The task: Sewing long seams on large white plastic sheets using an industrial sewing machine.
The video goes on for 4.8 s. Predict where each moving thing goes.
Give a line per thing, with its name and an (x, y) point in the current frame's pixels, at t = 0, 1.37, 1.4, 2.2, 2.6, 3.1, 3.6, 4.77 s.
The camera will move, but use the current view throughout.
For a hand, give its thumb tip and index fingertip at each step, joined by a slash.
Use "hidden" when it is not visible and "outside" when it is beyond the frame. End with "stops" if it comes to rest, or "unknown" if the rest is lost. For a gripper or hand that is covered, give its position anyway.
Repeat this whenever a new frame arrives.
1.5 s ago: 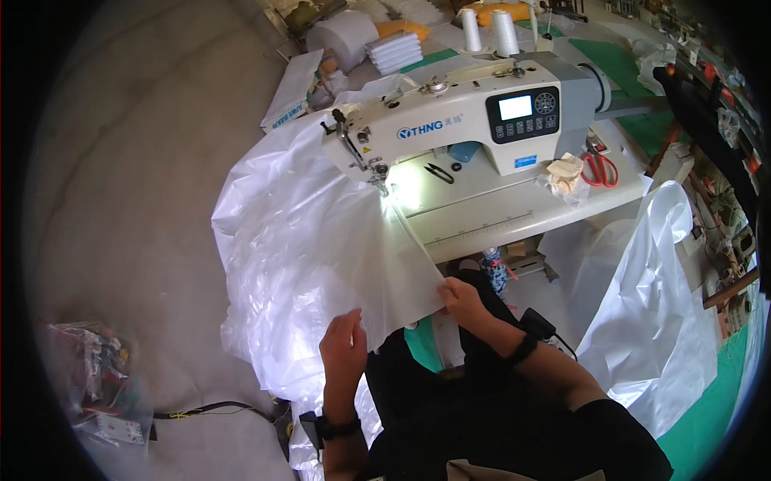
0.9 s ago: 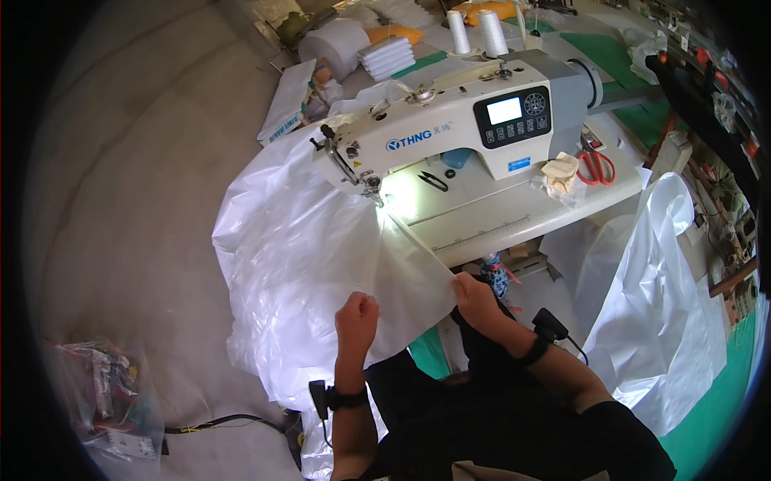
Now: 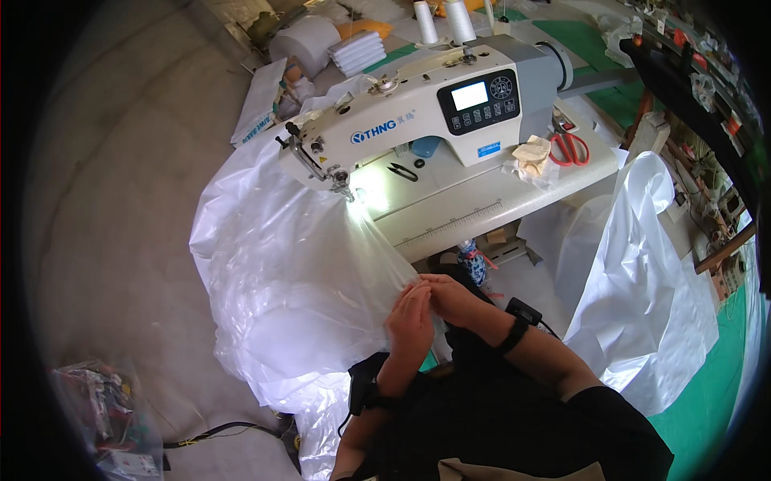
large translucent white plastic sheet: (295, 259) (286, 261) (284, 263) (269, 240) (264, 231) (261, 217) (260, 221) (260, 230)
left hand: (424, 296)/(426, 287) (315, 361)/(303, 351) (302, 363)/(291, 352) (265, 312)/(255, 293) (270, 279)/(261, 265) (282, 249)/(277, 234) (352, 216)/(349, 214) (360, 210)/(352, 211)
right hand: (421, 284)/(411, 283) (420, 293)/(414, 274) (416, 300)/(409, 279) (379, 270)/(378, 254) (370, 233)/(373, 225) (376, 217)/(368, 216) (369, 220)/(369, 218) (367, 206)/(373, 202)

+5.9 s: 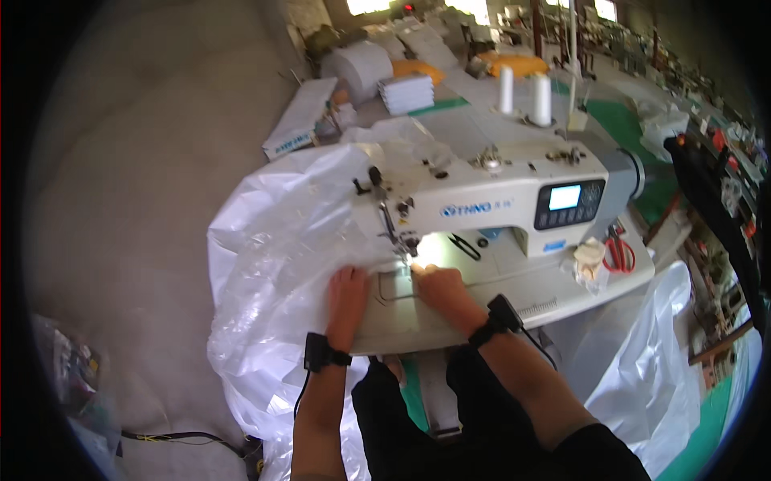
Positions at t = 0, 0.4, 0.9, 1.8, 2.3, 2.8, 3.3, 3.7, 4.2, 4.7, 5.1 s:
large translucent white plastic sheet: (289, 259) (281, 303) (301, 321) (290, 338) (293, 352) (291, 341) (292, 324) (293, 306) (296, 317) (292, 341) (290, 343)
left hand: (371, 278)/(363, 270) (380, 356)/(371, 354) (378, 272)/(376, 266) (263, 345)/(256, 334) (402, 399)/(396, 399) (388, 399)/(383, 396) (335, 353)/(321, 336) (333, 319)/(319, 303) (394, 387)/(386, 380) (386, 411)/(382, 409) (390, 399)/(384, 398)
right hand: (424, 278)/(419, 270) (380, 390)/(372, 376) (463, 403)/(456, 390) (399, 402)/(392, 400) (408, 377)/(403, 384) (418, 357)/(422, 333) (413, 342)/(419, 313) (415, 353)/(419, 322) (407, 397)/(408, 395) (396, 420)/(394, 412) (413, 396)/(410, 390)

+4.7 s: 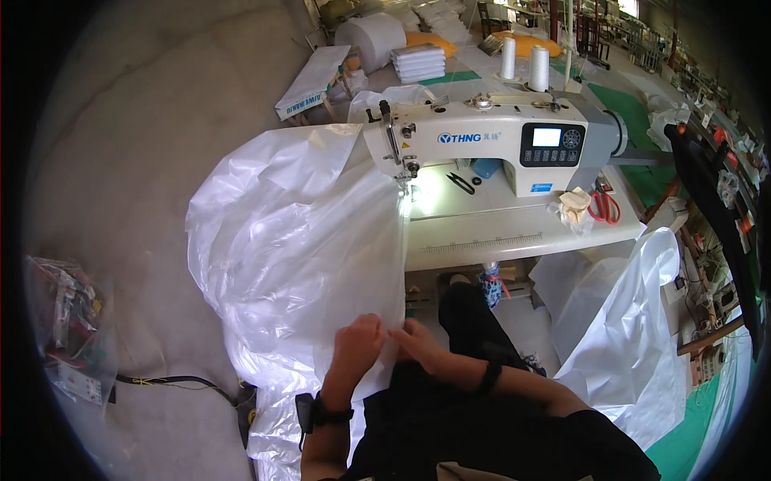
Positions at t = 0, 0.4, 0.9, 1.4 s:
left hand: (379, 326)/(376, 325) (383, 319)/(378, 318) (378, 320)/(369, 306) (371, 325)/(356, 303)
right hand: (388, 340)/(386, 337) (405, 317)/(403, 314) (382, 318)/(393, 301) (394, 338)/(382, 339)

